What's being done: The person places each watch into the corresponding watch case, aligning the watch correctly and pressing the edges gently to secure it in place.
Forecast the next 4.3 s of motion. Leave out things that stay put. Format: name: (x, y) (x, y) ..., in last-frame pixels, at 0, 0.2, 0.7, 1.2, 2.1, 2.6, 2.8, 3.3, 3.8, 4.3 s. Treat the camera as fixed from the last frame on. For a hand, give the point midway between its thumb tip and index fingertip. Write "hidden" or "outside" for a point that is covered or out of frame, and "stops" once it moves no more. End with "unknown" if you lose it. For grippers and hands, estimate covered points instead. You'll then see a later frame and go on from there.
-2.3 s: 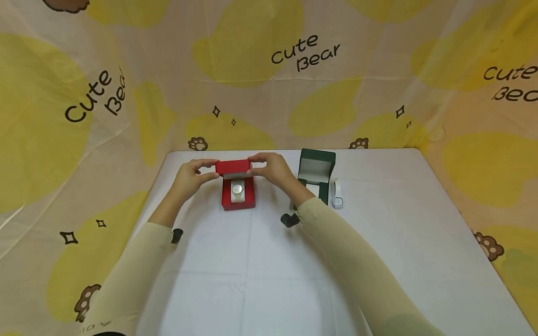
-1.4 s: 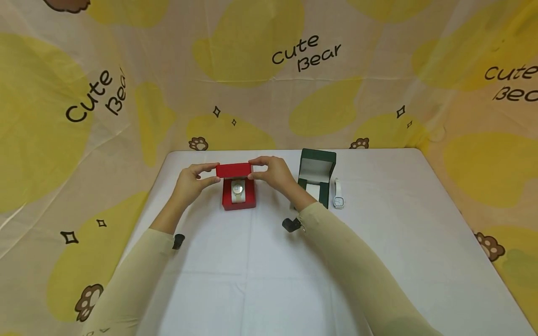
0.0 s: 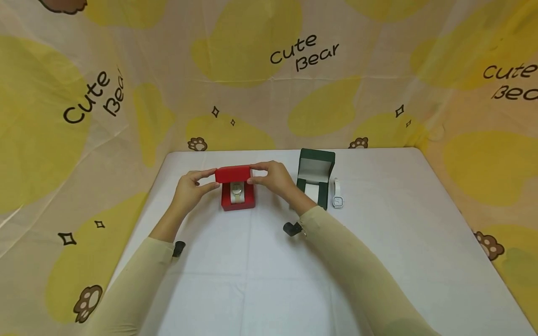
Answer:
left hand: (214, 177) (214, 178) (214, 181) (215, 184) (216, 193) stops
right hand: (246, 173) (246, 174) (247, 176) (247, 179) (246, 188) (247, 192) (248, 193) (248, 195) (251, 199) (261, 205)

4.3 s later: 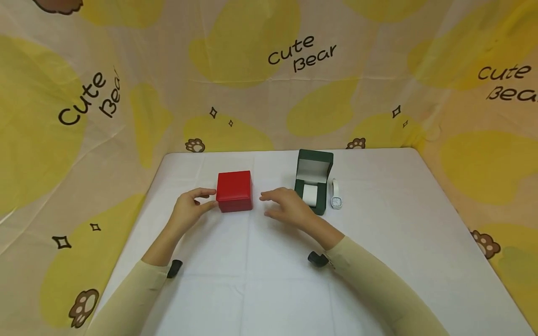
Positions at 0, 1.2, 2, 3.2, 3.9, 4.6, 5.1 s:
left hand: (213, 197) (246, 197) (281, 199) (306, 195) stops
right hand: (260, 206) (287, 207) (309, 206) (336, 201) (343, 198) stops

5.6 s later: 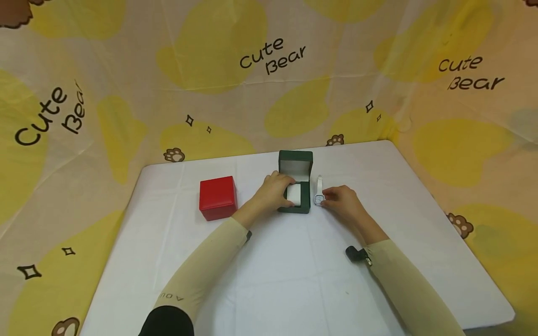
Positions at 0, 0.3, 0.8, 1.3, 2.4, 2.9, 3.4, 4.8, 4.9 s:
white square-faced watch: (319, 198) (318, 198) (318, 195) (319, 194) (299, 198) (293, 200) (290, 198) (283, 188) (283, 187)
right hand: (320, 198) (320, 198) (319, 196) (318, 195) (307, 197) (303, 197) (302, 196) (296, 199) (296, 199)

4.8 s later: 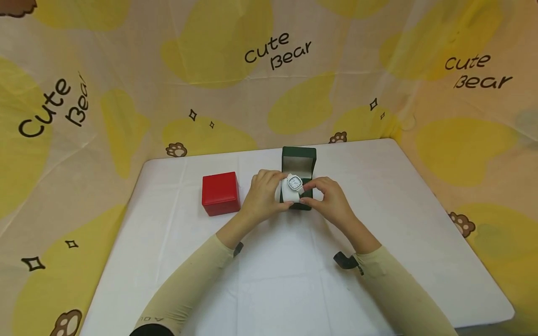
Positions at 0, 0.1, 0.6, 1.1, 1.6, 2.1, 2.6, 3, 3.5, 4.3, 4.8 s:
right hand: (300, 196) (300, 196) (300, 198) (300, 197) (303, 192) (301, 194) (300, 192) (297, 192) (295, 191) (294, 188) (290, 190)

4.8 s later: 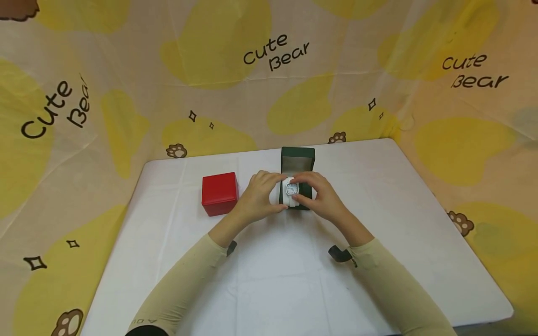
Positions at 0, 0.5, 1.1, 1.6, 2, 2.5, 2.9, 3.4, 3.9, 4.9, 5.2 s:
white watch cushion: (289, 192) (290, 193) (292, 192) (293, 192) (294, 190) (297, 186) (297, 184) (298, 184) (297, 186) stops
left hand: (284, 192) (285, 193) (285, 192) (286, 192) (287, 191) (290, 185) (291, 183) (291, 184) (291, 186) stops
right hand: (289, 190) (289, 190) (293, 189) (296, 191) (298, 191) (301, 186) (302, 184) (302, 184) (301, 185) stops

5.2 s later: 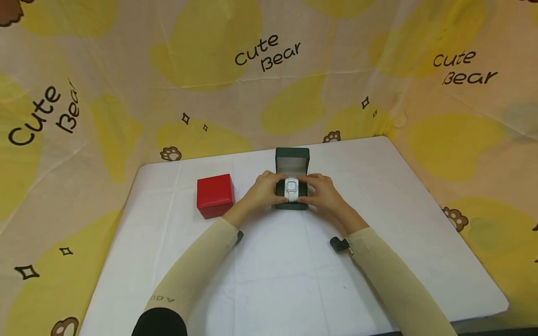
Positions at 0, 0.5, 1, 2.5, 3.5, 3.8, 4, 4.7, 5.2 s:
left hand: (285, 189) (285, 190) (285, 189) (281, 186) (278, 174) (274, 168) (272, 163) (272, 154) (276, 152)
right hand: (295, 189) (294, 190) (294, 189) (297, 188) (307, 179) (309, 174) (310, 169) (307, 156) (305, 154)

